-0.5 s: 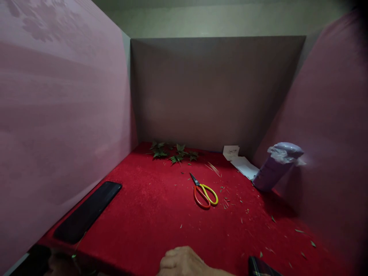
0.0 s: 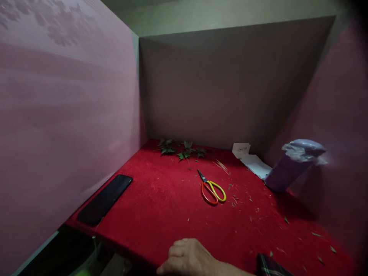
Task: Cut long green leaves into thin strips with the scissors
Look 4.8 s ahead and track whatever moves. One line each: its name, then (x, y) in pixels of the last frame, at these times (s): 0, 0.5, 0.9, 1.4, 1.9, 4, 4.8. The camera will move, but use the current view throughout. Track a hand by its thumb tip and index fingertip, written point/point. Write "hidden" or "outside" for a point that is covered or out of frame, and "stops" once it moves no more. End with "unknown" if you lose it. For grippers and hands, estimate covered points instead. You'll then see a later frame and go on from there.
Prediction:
long green leaf: hidden hidden (189, 199) (186, 196) (186, 195) (196, 186) (190, 172)
right hand: outside/(159, 272) (177, 267)/(161, 244) (191, 205)/(188, 198) (190, 208)/(187, 200) (193, 202)/(192, 196) (198, 198)/(199, 191) (196, 202)/(189, 195)

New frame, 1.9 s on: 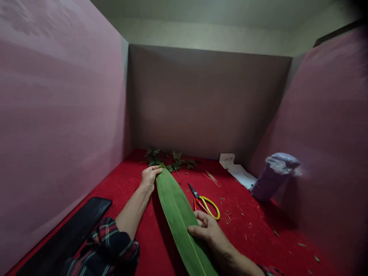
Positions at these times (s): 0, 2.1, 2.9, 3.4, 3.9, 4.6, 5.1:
long green leaf: (180, 220) (193, 209) (186, 192) (198, 204) (200, 204) (207, 193) (201, 204)
right hand: (190, 230)/(188, 221) (197, 225)/(196, 214) (195, 230)/(185, 221) (195, 248)/(186, 229) (206, 215)/(202, 206) (209, 208)/(208, 203) (204, 211)/(204, 206)

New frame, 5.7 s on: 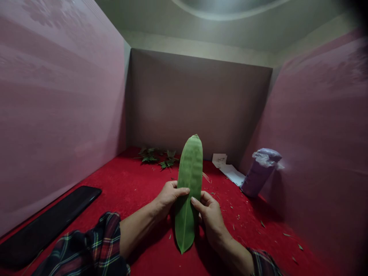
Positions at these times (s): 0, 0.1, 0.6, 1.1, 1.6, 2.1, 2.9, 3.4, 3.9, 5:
long green leaf: (189, 189) (189, 192) (187, 188) (185, 191) (182, 187) (182, 172) (192, 169) (194, 168) (194, 169) (149, 143)
left hand: (191, 190)/(191, 189) (191, 190)/(191, 189) (189, 188)/(188, 187) (187, 183)/(187, 184) (185, 179)/(184, 180) (188, 183)/(186, 182) (193, 191)/(192, 184) (194, 193)/(193, 183) (193, 192)/(193, 183) (158, 163)/(154, 159)
right hand: (192, 198)/(193, 197) (192, 198)/(193, 197) (192, 198)/(192, 196) (190, 201)/(191, 198) (189, 202)/(191, 198) (191, 197)/(192, 194) (191, 199)/(194, 194) (193, 196)/(195, 195) (193, 195)/(195, 193) (202, 202)/(201, 204)

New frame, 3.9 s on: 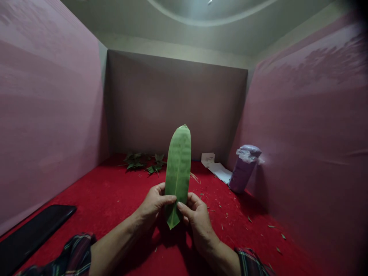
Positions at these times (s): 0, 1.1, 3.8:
long green leaf: (178, 173) (131, 149) (127, 155)
scissors with red and yellow handles: hidden (183, 195) (180, 205)
left hand: (178, 198)/(178, 188) (141, 171)/(137, 166) (137, 172)/(134, 169)
right hand: (178, 202)/(181, 199) (190, 207)/(189, 209) (191, 171)/(192, 171)

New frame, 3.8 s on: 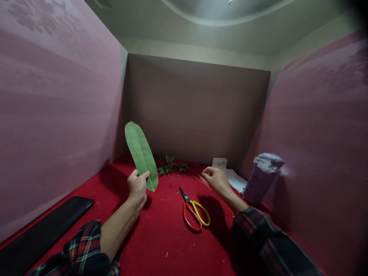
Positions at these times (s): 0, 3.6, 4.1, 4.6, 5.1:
long green leaf: (141, 154) (168, 163) (163, 162) stops
left hand: (150, 171)/(147, 168) (167, 183)/(166, 179) (161, 182)/(162, 177) unknown

